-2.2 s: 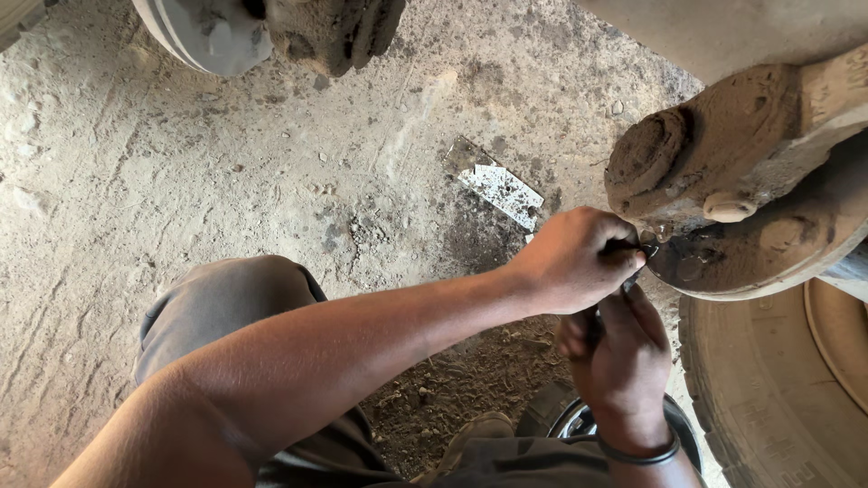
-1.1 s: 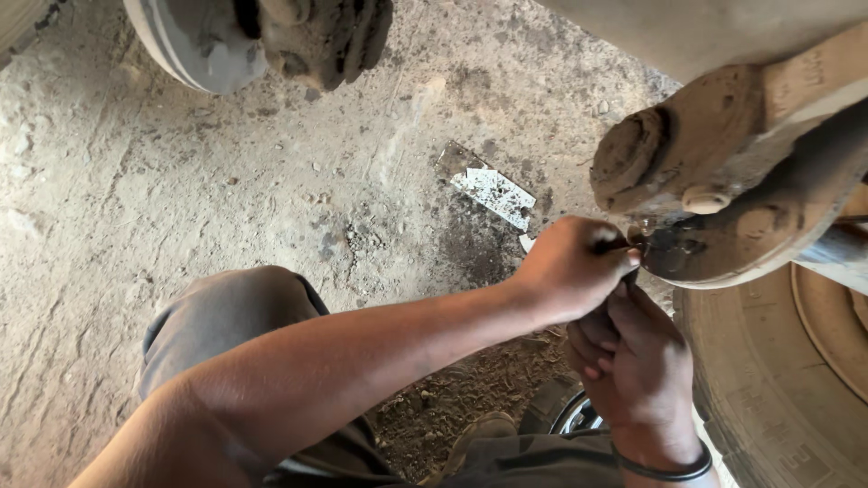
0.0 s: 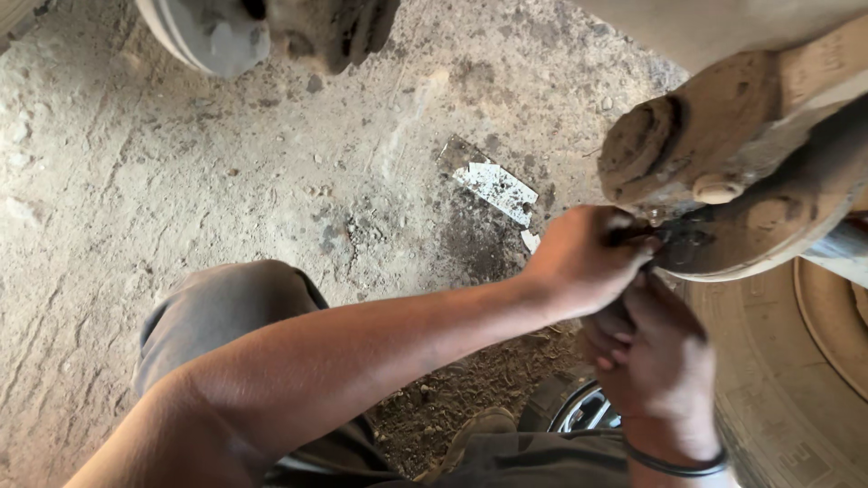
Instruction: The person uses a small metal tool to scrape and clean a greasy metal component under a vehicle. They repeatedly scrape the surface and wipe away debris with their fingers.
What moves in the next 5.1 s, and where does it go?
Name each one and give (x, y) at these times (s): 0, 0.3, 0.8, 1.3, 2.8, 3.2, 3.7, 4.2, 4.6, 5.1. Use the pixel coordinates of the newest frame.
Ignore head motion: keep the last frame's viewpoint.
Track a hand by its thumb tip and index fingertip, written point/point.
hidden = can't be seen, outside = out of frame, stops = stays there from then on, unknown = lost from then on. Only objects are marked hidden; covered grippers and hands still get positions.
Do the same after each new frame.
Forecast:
thin flat metal scraper: (646, 244) (633, 248) (634, 250) (635, 255) (643, 250) (640, 258) (646, 273) (652, 274) (638, 256) (633, 253)
left hand: (652, 240)/(648, 252) (644, 229)/(623, 256) (647, 233)/(630, 261) (653, 240)/(629, 272) (650, 233)/(647, 265) (657, 247)/(647, 272) (662, 258)/(650, 287) (662, 250)/(641, 294) (651, 248)/(631, 292) (641, 246)/(628, 251)
right hand: (628, 274)/(625, 304) (645, 253)/(630, 293) (644, 249)/(631, 289) (649, 254)/(630, 291) (658, 256)/(638, 285) (653, 265)/(633, 300) (647, 274)/(631, 314) (652, 271)/(624, 305) (637, 275)/(611, 297) (637, 268)/(605, 275)

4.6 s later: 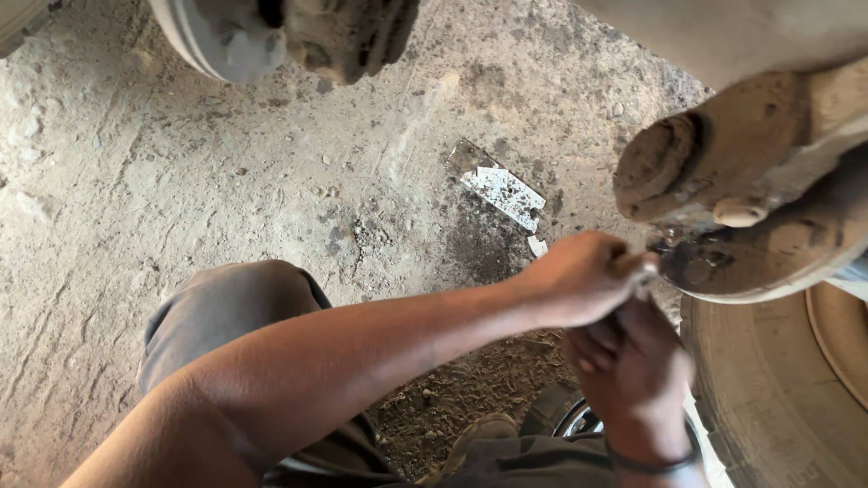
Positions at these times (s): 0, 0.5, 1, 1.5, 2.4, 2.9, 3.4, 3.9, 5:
thin flat metal scraper: (646, 270) (639, 266) (640, 275) (623, 252) (621, 248) (590, 208) (597, 228) (589, 270) (707, 274)
left hand: (659, 262)/(637, 305) (648, 260)/(635, 264) (656, 262)/(640, 269) (639, 254)/(623, 272) (621, 253)/(615, 268) (589, 217)/(580, 236) (585, 232)/(584, 236) (604, 240)/(603, 241) (659, 259)/(667, 271)
right hand: (644, 289)/(617, 309) (644, 281)/(611, 287) (656, 278)/(628, 309) (632, 269)/(621, 307) (615, 289)/(583, 286) (566, 276)/(556, 277) (555, 281)/(548, 285) (585, 305)/(569, 283) (706, 327)/(720, 307)

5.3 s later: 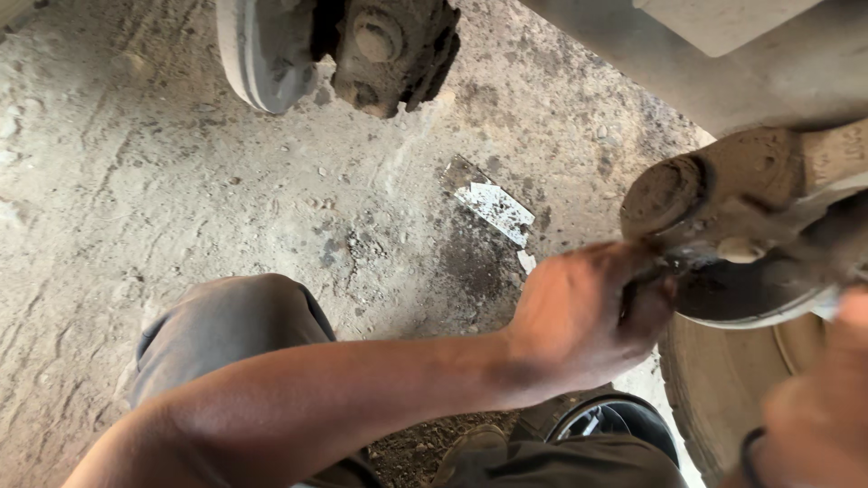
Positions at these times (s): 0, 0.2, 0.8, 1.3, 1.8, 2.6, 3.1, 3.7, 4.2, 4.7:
thin flat metal scraper: (814, 251) (814, 213) (767, 210) (815, 189) (803, 227) (793, 187) (781, 204) (744, 223) (799, 206) (766, 255)
left hand: (645, 275)/(653, 294) (661, 293)/(624, 321) (681, 275)/(643, 275) (687, 283)/(651, 268) (688, 278)/(649, 270) (689, 275)/(652, 265) (692, 277)/(648, 265) (678, 274)/(648, 261) (678, 278)/(646, 261) (678, 283)/(643, 269)
right hand: (811, 323)/(817, 308) (821, 294)/(834, 275) (759, 208)/(783, 217) (834, 240)/(824, 242) (799, 270)/(797, 252) (766, 210)/(794, 211) (794, 231)/(812, 227) (743, 239)/(778, 243) (761, 228)/(768, 226) (757, 264)/(775, 261)

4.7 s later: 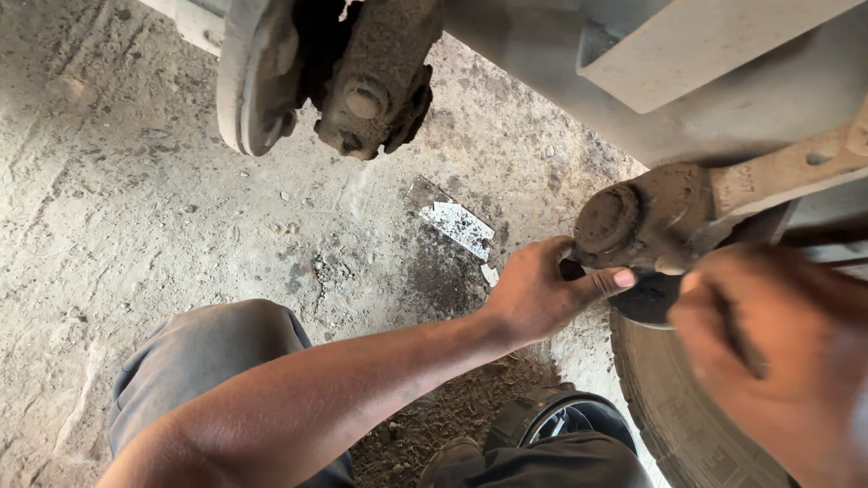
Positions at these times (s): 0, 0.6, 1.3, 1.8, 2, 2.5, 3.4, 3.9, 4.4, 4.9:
thin flat metal scraper: (689, 264) (717, 232) (720, 227) (707, 229) (695, 247) (693, 254) (658, 220) (668, 217) (698, 202) (662, 212)
right hand: (683, 272)/(696, 269) (705, 263)/(714, 262) (691, 271)/(688, 263) (693, 263)/(701, 258) (690, 267)/(701, 268) (679, 261)/(688, 257) (659, 212)/(676, 236) (677, 219)/(698, 235) (695, 224)/(707, 232) (662, 227)/(683, 229)

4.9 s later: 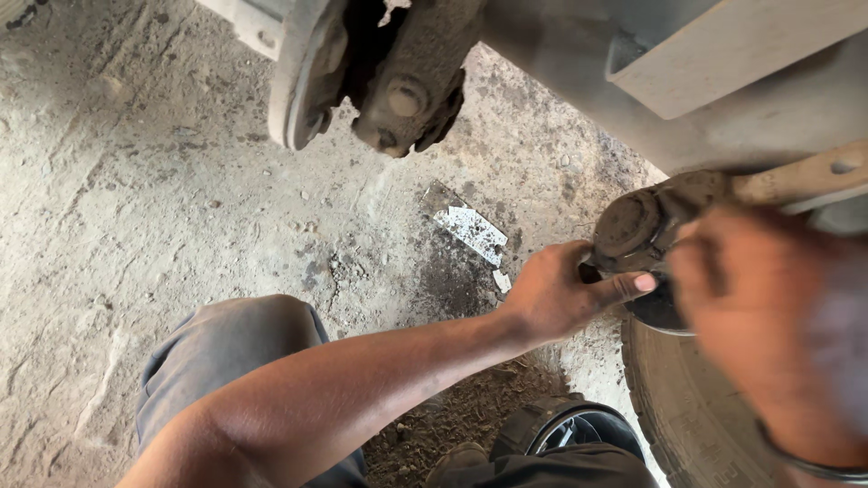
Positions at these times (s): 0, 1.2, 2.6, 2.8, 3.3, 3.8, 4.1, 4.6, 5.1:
thin flat metal scraper: (689, 220) (699, 225) (717, 183) (761, 188) (788, 194) (789, 191) (783, 195) (789, 190) (768, 182)
right hand: (688, 235)/(709, 237) (703, 237)/(726, 247) (713, 191)/(733, 211) (740, 205)/(741, 227) (781, 214)/(780, 217) (779, 225)/(785, 226) (787, 216)/(771, 253) (807, 206)/(807, 235) (768, 180)/(771, 198)

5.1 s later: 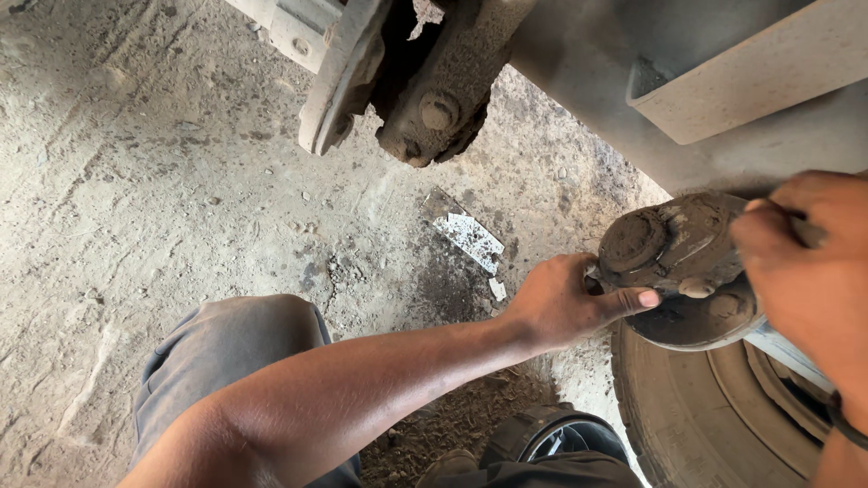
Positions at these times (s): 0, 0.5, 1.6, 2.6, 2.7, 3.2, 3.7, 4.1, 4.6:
thin flat metal scraper: (759, 209) (757, 200) (797, 216) (768, 266) (730, 289) (752, 271) (759, 276) (734, 290) (737, 298)
right hand: (759, 208)/(762, 224) (755, 204)/(756, 218) (773, 236)/(776, 250) (768, 309)/(764, 315) (740, 316)/(735, 312) (748, 316)/(744, 316) (747, 323)/(745, 322) (718, 341)/(719, 327) (705, 341)/(707, 340)

